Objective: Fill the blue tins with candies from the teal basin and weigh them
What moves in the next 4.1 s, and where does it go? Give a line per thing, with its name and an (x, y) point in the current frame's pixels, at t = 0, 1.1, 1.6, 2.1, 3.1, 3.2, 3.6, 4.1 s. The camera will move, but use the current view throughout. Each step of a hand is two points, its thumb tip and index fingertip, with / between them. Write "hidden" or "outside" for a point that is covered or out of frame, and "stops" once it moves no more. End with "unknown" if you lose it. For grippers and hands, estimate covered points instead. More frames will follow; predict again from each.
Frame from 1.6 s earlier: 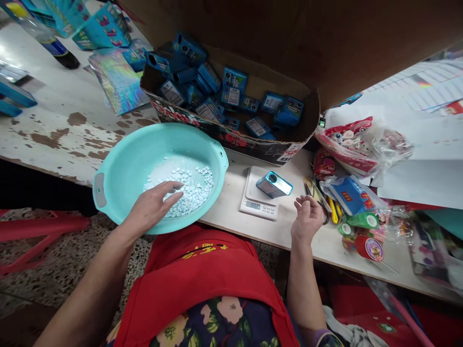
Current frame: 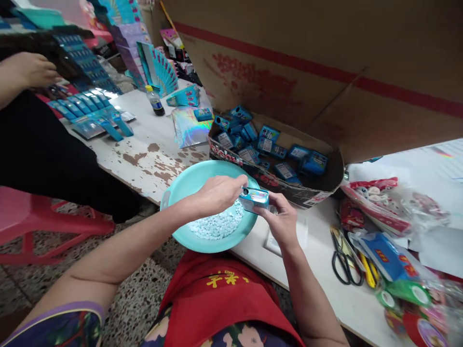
blue candy tin: (255, 198) (198, 155) (160, 143) (150, 154) hidden hidden hidden hidden
teal basin of white candies: (211, 208) (211, 208) (213, 203) (221, 213) outside outside hidden hidden
left hand: (243, 190)/(247, 191) (198, 164)/(190, 160) (165, 151)/(156, 149) (136, 272)/(135, 270) outside outside unknown
right hand: (255, 205)/(260, 193) (251, 191)/(260, 180) (236, 222)/(239, 216) (239, 236)/(239, 219) unknown

